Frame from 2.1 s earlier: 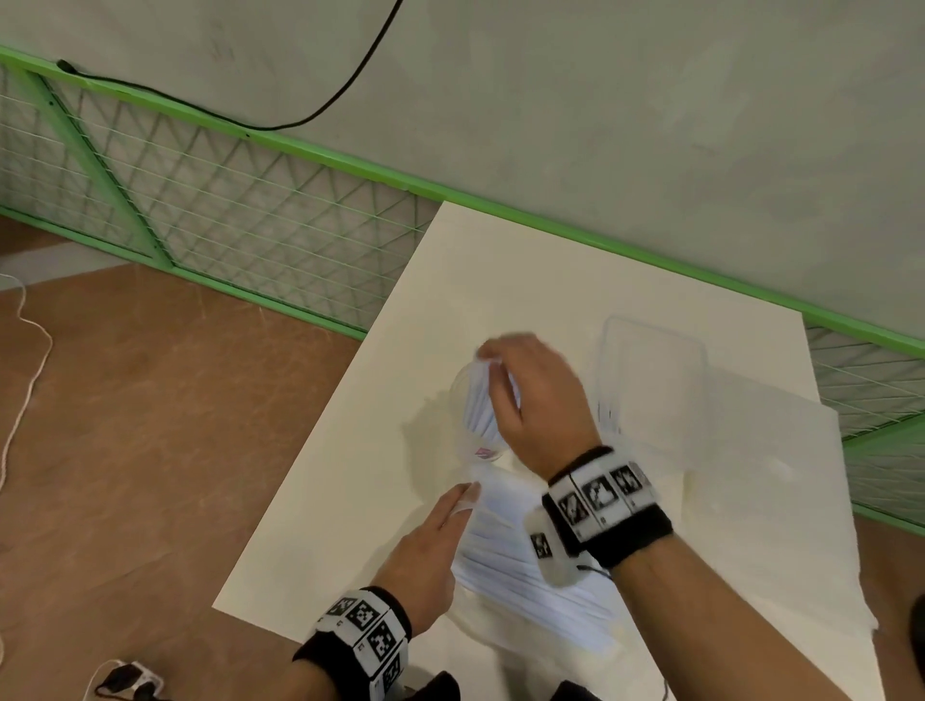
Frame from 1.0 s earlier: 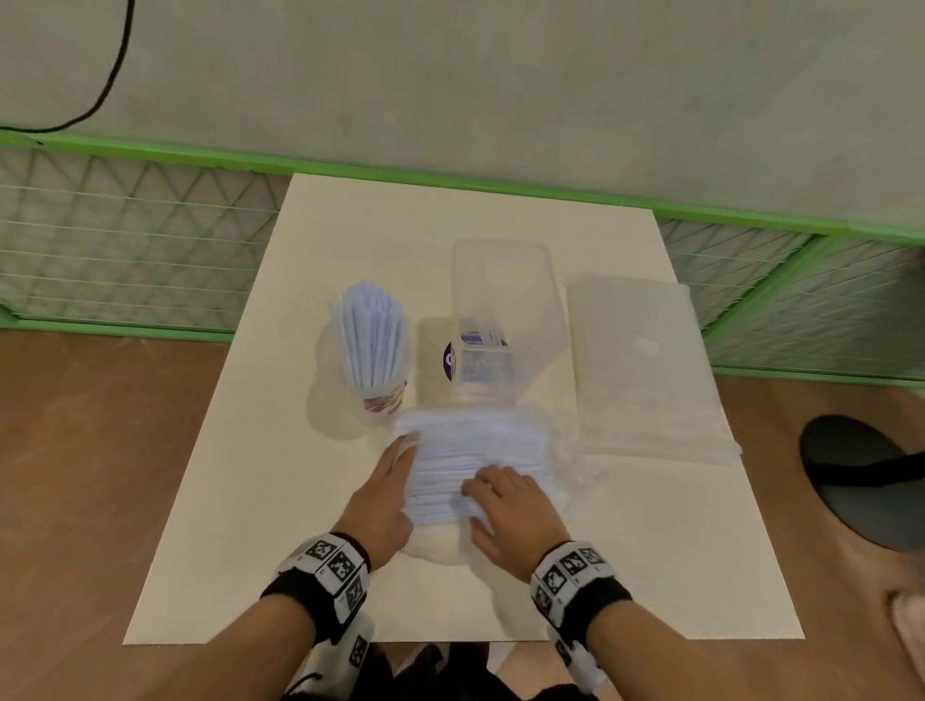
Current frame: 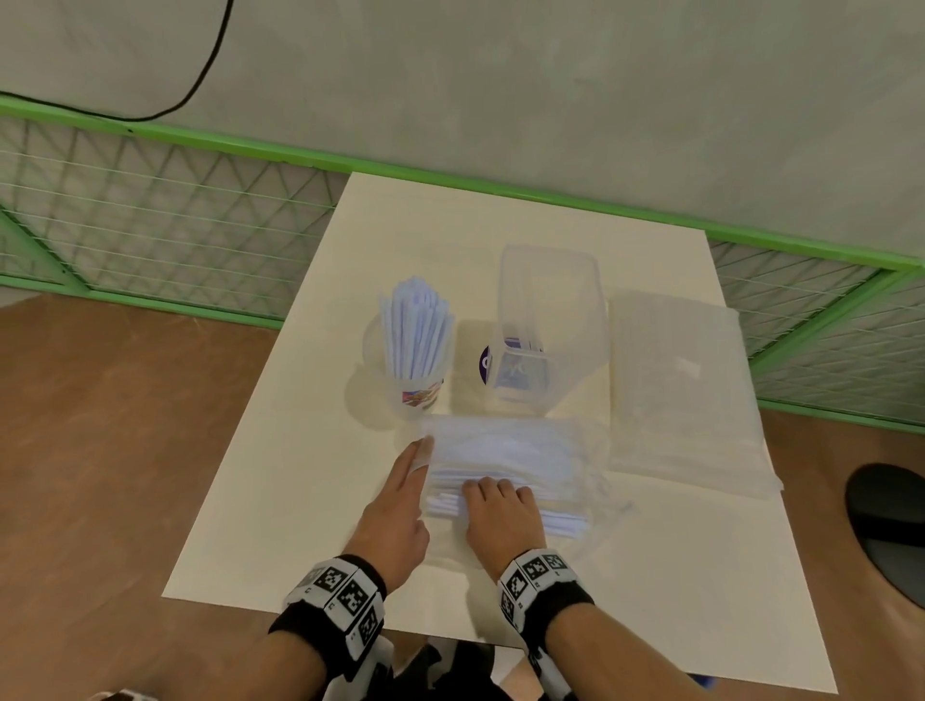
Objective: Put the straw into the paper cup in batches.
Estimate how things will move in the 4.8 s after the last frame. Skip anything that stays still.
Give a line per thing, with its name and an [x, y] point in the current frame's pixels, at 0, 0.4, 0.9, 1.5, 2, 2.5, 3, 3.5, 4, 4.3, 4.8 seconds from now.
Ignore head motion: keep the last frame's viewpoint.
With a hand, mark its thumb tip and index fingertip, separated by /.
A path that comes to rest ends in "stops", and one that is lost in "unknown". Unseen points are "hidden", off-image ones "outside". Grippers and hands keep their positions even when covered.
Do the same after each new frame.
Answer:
bunch of pale blue wrapped straws: [506, 513] [507, 514] [509, 517] [498, 498] [442, 267] hidden hidden hidden hidden hidden hidden
right hand: [487, 549]/[478, 522] [480, 508]/[472, 484] [464, 512]/[470, 483] [478, 489]/[502, 513] [412, 260]/[419, 269] [461, 313]/[447, 302] [487, 513]/[470, 471] [487, 513]/[482, 496] [471, 515]/[470, 489] [486, 499]/[465, 469] [479, 501]/[466, 472]

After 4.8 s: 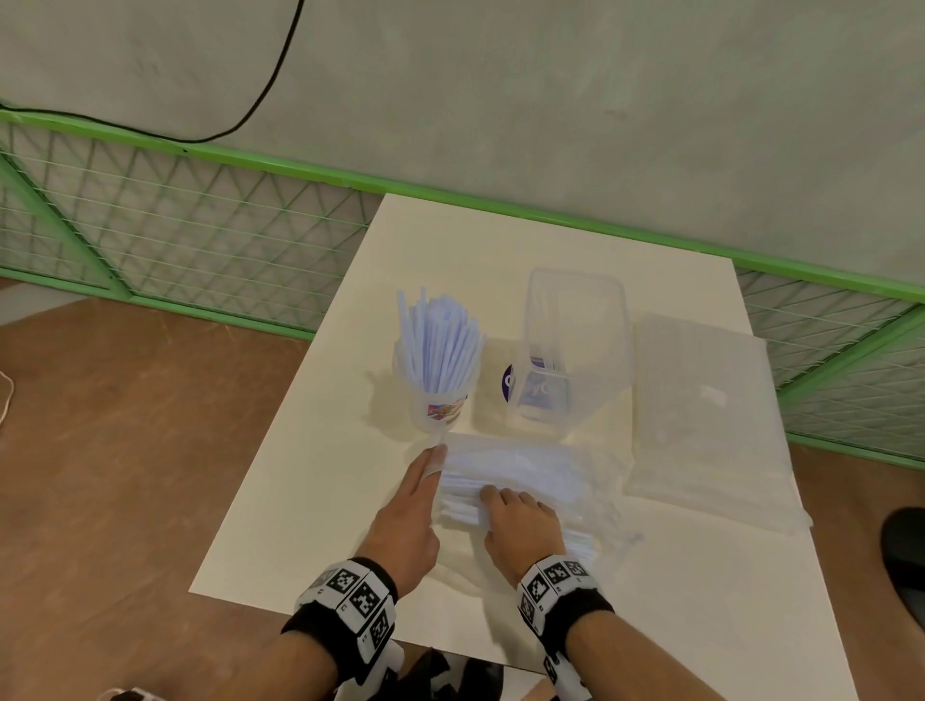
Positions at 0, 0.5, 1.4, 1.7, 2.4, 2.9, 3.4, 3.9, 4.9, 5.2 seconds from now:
bunch of pale blue wrapped straws: [517, 528] [512, 531] [542, 507] [541, 497] [547, 323] hidden hidden hidden hidden hidden
left hand: [420, 529]/[444, 448] [420, 529]/[444, 446] [433, 489]/[452, 429] [430, 483]/[456, 431] [424, 495]/[446, 438] [417, 496]/[440, 439] [413, 498]/[435, 439] [406, 498]/[431, 439] [405, 495]/[430, 435] [404, 493]/[428, 431]
right hand: [498, 517]/[485, 488] [491, 526]/[487, 502] [509, 498]/[516, 515] [507, 480]/[510, 491] [546, 284]/[535, 294] [448, 292]/[463, 260] [413, 357]/[443, 293] [375, 340]/[396, 286] [410, 324]/[413, 318] [408, 312]/[412, 309]

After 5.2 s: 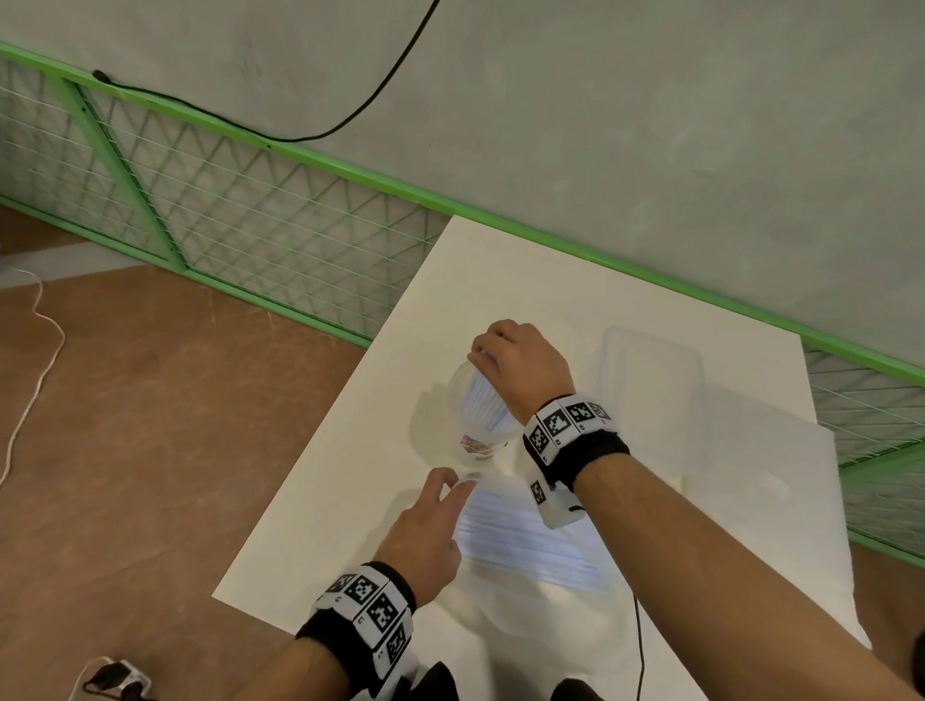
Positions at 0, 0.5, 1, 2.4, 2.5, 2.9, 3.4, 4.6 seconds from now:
bunch of pale blue wrapped straws: hidden hidden hidden [546, 602] [562, 598] [567, 585] [563, 357] hidden
left hand: [444, 539]/[476, 476] [458, 541]/[492, 469] [466, 568]/[507, 489] [451, 583]/[489, 499] [450, 582]/[490, 501] [455, 568]/[485, 485] [453, 561]/[485, 481] [458, 572]/[501, 492]
right hand: [476, 352]/[478, 348] [507, 526]/[479, 521] [520, 627]/[508, 587] [515, 596]/[519, 569] [519, 584]/[527, 583] [542, 570]/[562, 605] [540, 338]/[543, 355] [514, 638]/[505, 595]

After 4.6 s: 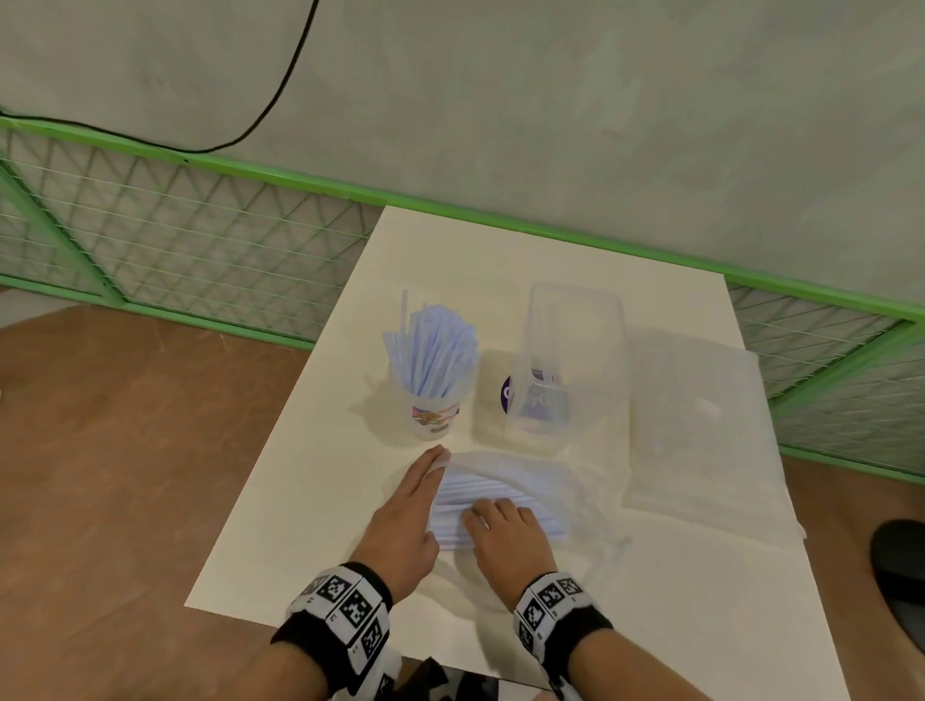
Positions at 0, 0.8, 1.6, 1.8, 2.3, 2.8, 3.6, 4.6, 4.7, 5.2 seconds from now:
bunch of pale blue wrapped straws: hidden [510, 548] [518, 510] [515, 519] [521, 521] [537, 530] [562, 436] hidden hidden hidden
left hand: [422, 533]/[452, 452] [415, 531]/[442, 450] [413, 525]/[439, 444] [414, 522]/[441, 442] [414, 522]/[439, 443] [411, 525]/[437, 446] [408, 529]/[436, 451] [404, 523]/[425, 442] stops
right hand: [490, 589]/[477, 552] [473, 545]/[476, 527] [483, 506]/[490, 521] [488, 511]/[490, 514] [499, 508]/[521, 536] [529, 501]/[535, 527] [548, 412]/[550, 416] [428, 336]/[447, 284] [410, 372]/[424, 317] [396, 361]/[408, 316]

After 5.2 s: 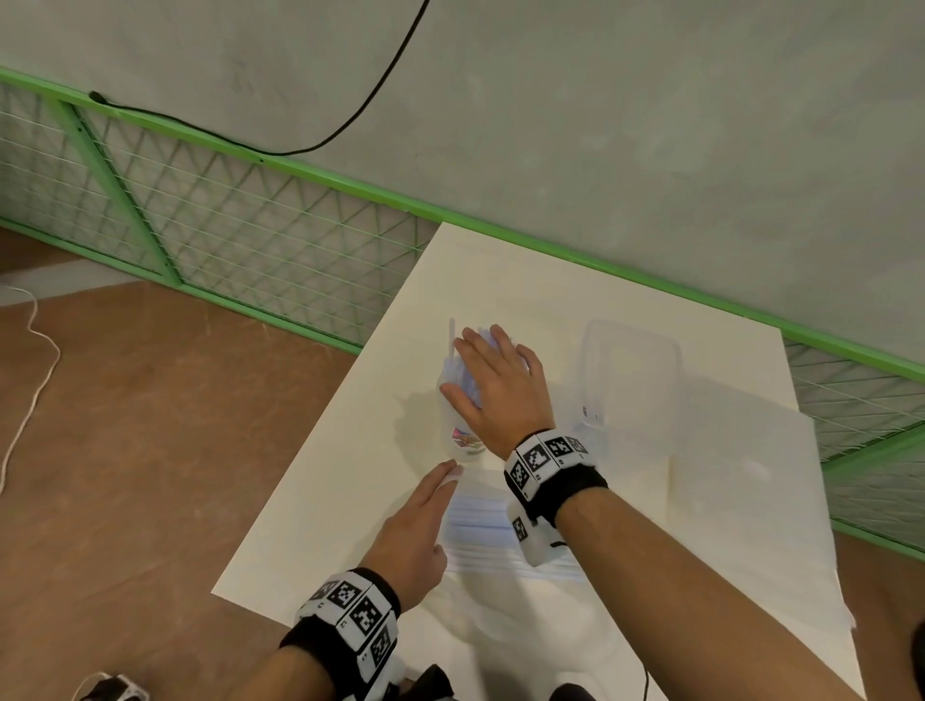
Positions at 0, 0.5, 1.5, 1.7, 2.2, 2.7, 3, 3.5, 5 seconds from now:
left hand: [433, 544]/[463, 466] [431, 540]/[458, 461] [426, 536]/[455, 457] [424, 538]/[453, 458] [424, 536]/[451, 457] [438, 532]/[463, 458] [450, 545]/[484, 467] [441, 557]/[480, 480] [436, 535]/[460, 457]
right hand: [447, 382]/[463, 339] [445, 362]/[455, 332] [450, 375]/[459, 350] [433, 372]/[452, 348] [461, 340]/[451, 325] [481, 456]/[454, 461] [510, 593]/[491, 555] [500, 558]/[489, 540] [543, 425]/[539, 437]

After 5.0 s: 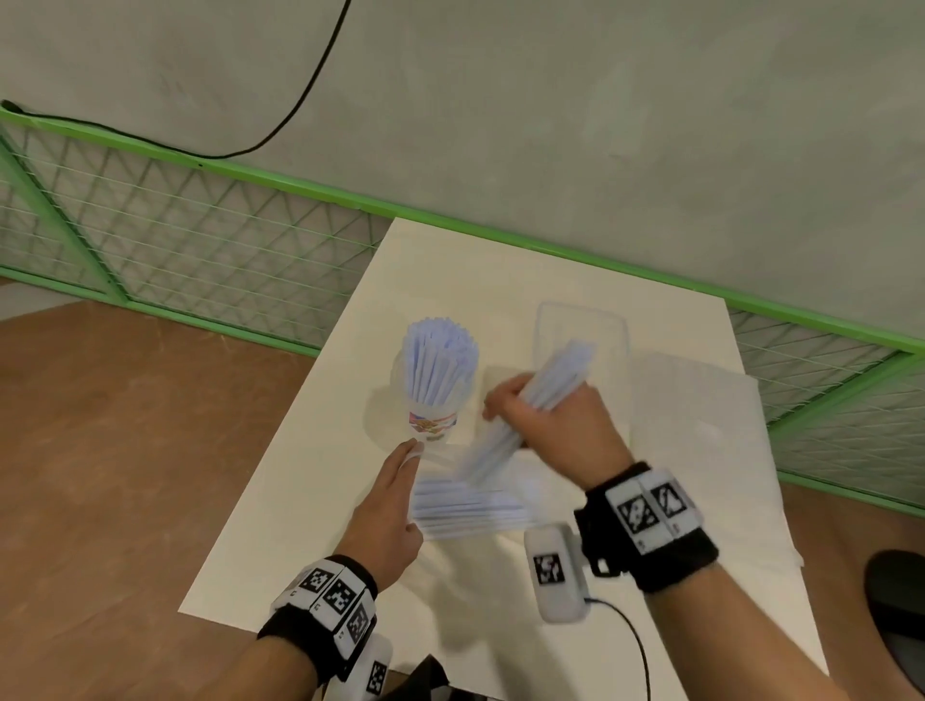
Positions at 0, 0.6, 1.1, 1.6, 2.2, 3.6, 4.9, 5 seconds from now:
bunch of pale blue wrapped straws: hidden hidden hidden hidden [483, 526] [493, 543] [503, 512] [513, 465]
left hand: [406, 525]/[424, 446] [401, 530]/[418, 450] [402, 529]/[419, 451] [419, 536]/[446, 456] [403, 538]/[429, 457] stops
right hand: [495, 404]/[492, 416] [432, 317]/[445, 283] [438, 395]/[413, 381] [481, 567]/[460, 527] [470, 526]/[461, 505] [450, 551]/[460, 521] [486, 501]/[492, 512] [494, 456]/[495, 462]

